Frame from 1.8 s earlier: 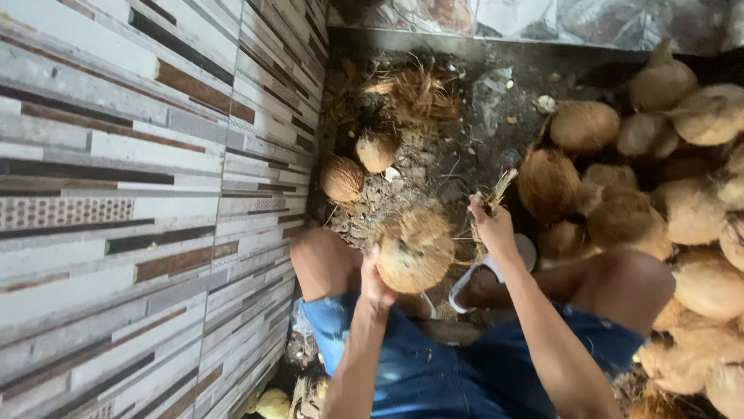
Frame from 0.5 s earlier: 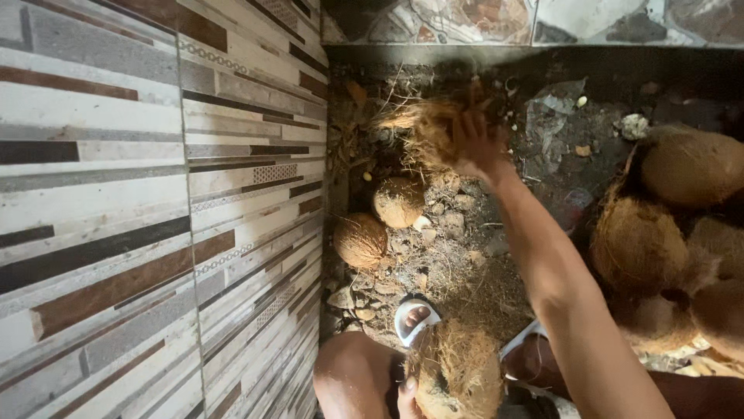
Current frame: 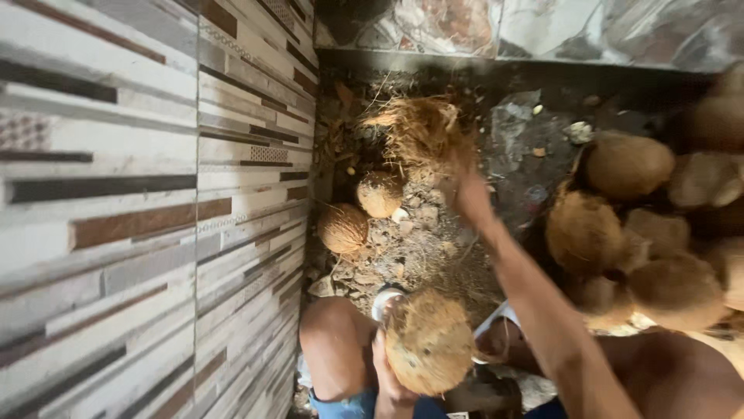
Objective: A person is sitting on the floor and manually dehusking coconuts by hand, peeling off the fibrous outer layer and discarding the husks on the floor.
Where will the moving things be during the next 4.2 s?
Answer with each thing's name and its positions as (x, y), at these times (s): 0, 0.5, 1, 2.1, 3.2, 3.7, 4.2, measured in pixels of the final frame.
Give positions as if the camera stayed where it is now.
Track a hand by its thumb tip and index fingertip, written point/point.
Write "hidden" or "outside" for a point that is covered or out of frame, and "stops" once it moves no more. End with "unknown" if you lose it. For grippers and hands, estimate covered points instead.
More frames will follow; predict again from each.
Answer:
brown fibrous coconut: (428, 342) (456, 354) outside (484, 399) (487, 417) (490, 414) outside
left hand: (383, 332)/(403, 314) (414, 342)/(443, 322) (451, 407)/(483, 374) (461, 405)/(451, 356) (460, 405)/(476, 381) (460, 403)/(476, 381) outside/(494, 412)
right hand: (438, 187)/(457, 148) (550, 378)/(493, 315) outside/(517, 367) outside (559, 399)/outside outside outside

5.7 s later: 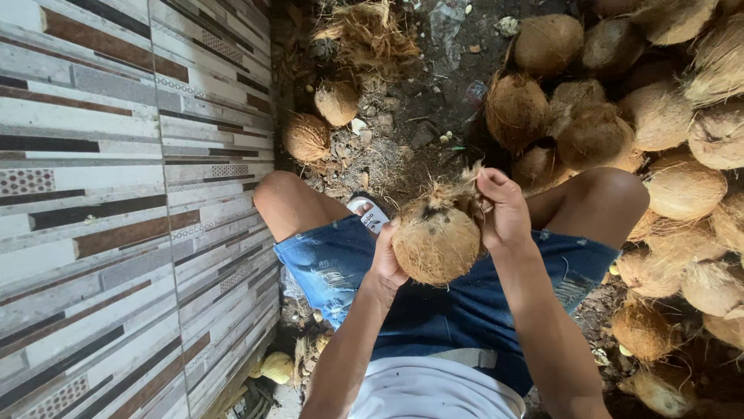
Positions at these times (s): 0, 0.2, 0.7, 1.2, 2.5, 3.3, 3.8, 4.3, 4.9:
brown fibrous coconut: (436, 239) (435, 237) (432, 237) (434, 236) (425, 232) (421, 230) (414, 202) (412, 213) (414, 208)
long strip of coconut husk fibers: (467, 184) (457, 189) (455, 194) (452, 192) (451, 190) (467, 177) (468, 185) (486, 201) (501, 196)
left hand: (401, 220)/(428, 221) (402, 221)/(426, 221) (401, 223)/(421, 218) (404, 222)/(426, 219) (389, 221)/(411, 211) (388, 211)/(405, 202) (388, 202)/(389, 188) (376, 214)/(395, 203) (378, 212)/(395, 198)
right hand: (475, 175)/(470, 185) (458, 183)/(456, 186) (466, 174)/(460, 190) (458, 181)/(452, 192) (466, 176)/(459, 202) (446, 172)/(466, 207) (449, 186)/(473, 220) (463, 190)/(472, 219) (470, 188)/(483, 214)

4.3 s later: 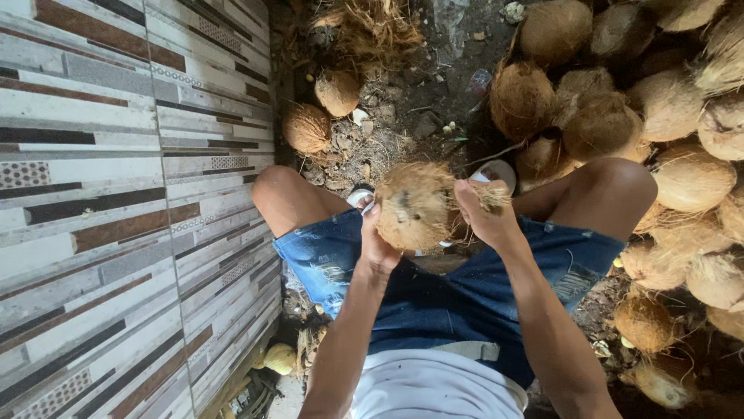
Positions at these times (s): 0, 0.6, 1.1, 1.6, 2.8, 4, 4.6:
long strip of coconut husk fibers: (491, 194) (507, 189) (484, 186) (507, 184) (506, 170) (516, 181) (520, 164)
left hand: (378, 207)/(397, 196) (381, 206)/(397, 191) (392, 216)/(385, 189) (381, 212)/(390, 198) (377, 203)/(391, 196) (336, 214)/(351, 208) (328, 216)/(346, 210)
right hand: (467, 183)/(476, 212) (475, 181)/(488, 207) (464, 183)/(470, 195) (474, 182)/(473, 185) (446, 174)/(473, 183) (454, 181)/(447, 194) (459, 174)/(461, 226)

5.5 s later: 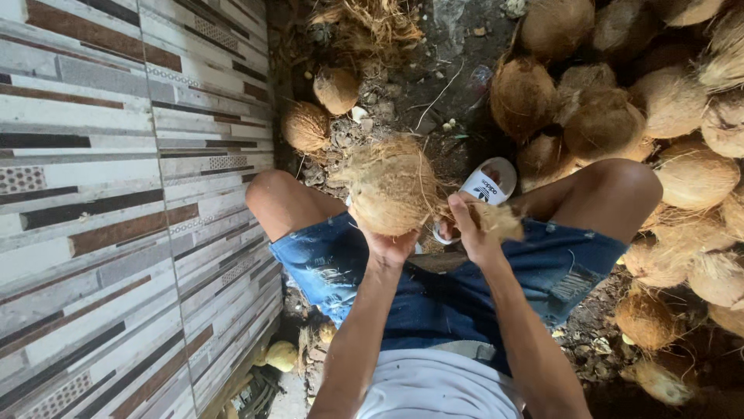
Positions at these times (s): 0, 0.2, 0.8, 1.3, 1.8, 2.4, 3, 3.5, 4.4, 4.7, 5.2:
brown fibrous coconut: (392, 187) (396, 193) (399, 197) (414, 203) (414, 207) (422, 210) (421, 218) (423, 215) (417, 219) (416, 211) (416, 207)
long strip of coconut husk fibers: (495, 218) (494, 239) (499, 198) (431, 203) (457, 216) (509, 192) (491, 184) (458, 213) (491, 157) (487, 181) (455, 205)
left hand: (340, 202)/(367, 193) (345, 194)/(374, 184) (354, 198)/(378, 190) (396, 211)/(389, 197) (398, 216)/(373, 192) (390, 217)/(392, 202) (387, 206)/(408, 203) (388, 208)/(406, 206) (384, 213)/(400, 201) (377, 200)/(402, 196) (388, 208)/(400, 195)
right hand: (452, 200)/(444, 232) (451, 220)/(451, 240) (489, 208)/(489, 186) (436, 216)/(456, 189) (456, 222)/(456, 212) (477, 197)/(479, 214) (461, 200)/(468, 191) (458, 213)/(462, 200) (472, 171)/(455, 195) (467, 188)/(462, 196) (446, 201)/(454, 196)

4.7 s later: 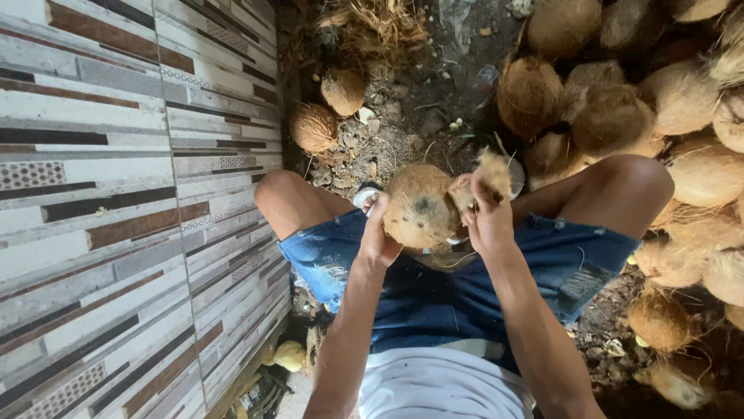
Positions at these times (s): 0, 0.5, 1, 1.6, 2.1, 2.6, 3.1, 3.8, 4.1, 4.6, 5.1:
brown fibrous coconut: (421, 206) (421, 202) (428, 198) (429, 202) (422, 202) (412, 197) (421, 203) (420, 190) (419, 196) (426, 199) (427, 203)
long strip of coconut husk fibers: (492, 175) (460, 198) (523, 182) (479, 187) (534, 166) (447, 179) (487, 145) (517, 142) (478, 137) (496, 144) (505, 148)
left hand: (382, 195)/(407, 192) (393, 202)/(405, 192) (394, 198)/(399, 190) (424, 217)/(388, 195) (415, 219)/(384, 186) (417, 217)/(380, 186) (417, 215)/(379, 192) (418, 213)/(383, 180) (423, 216)/(382, 183) (436, 219)/(391, 187) (419, 214)/(388, 195)
right hand: (472, 182)/(467, 190) (451, 195)/(459, 190) (503, 173)/(474, 188) (482, 189)/(479, 185) (497, 174)/(468, 196) (429, 205)/(458, 179) (456, 185)/(463, 189) (470, 190)/(487, 180) (452, 183)/(469, 171) (471, 177)/(473, 176) (470, 190)/(477, 194)

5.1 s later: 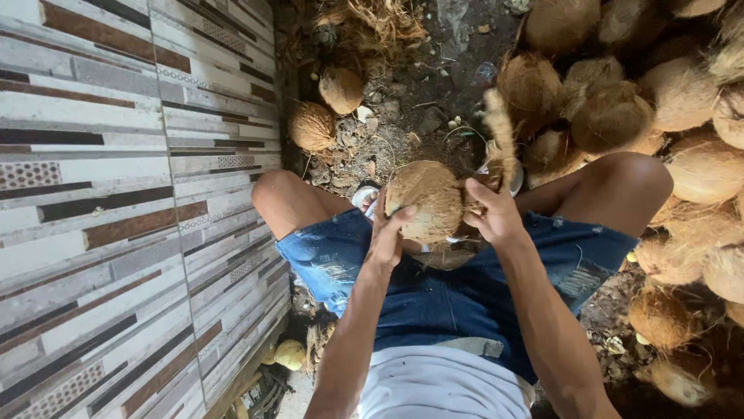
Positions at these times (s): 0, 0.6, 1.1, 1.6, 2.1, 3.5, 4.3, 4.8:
brown fibrous coconut: (423, 201) (417, 201) (418, 201) (414, 203) (422, 197) (414, 207) (419, 211) (398, 189)
long strip of coconut husk fibers: (500, 144) (491, 139) (518, 153) (505, 148) (537, 169) (482, 125) (466, 201) (492, 195)
left hand: (415, 212)/(385, 194) (407, 216)/(381, 196) (400, 209)/(387, 196) (400, 207)/(381, 195) (388, 196)/(411, 188) (402, 224)/(375, 198) (392, 217)/(390, 195) (354, 197)/(394, 176)
right hand: (466, 187)/(473, 191) (460, 185)/(469, 181) (463, 188)/(454, 173) (457, 172)/(462, 178) (495, 170)/(480, 189) (472, 187)/(485, 158) (449, 201)/(456, 209) (494, 187)/(476, 162)

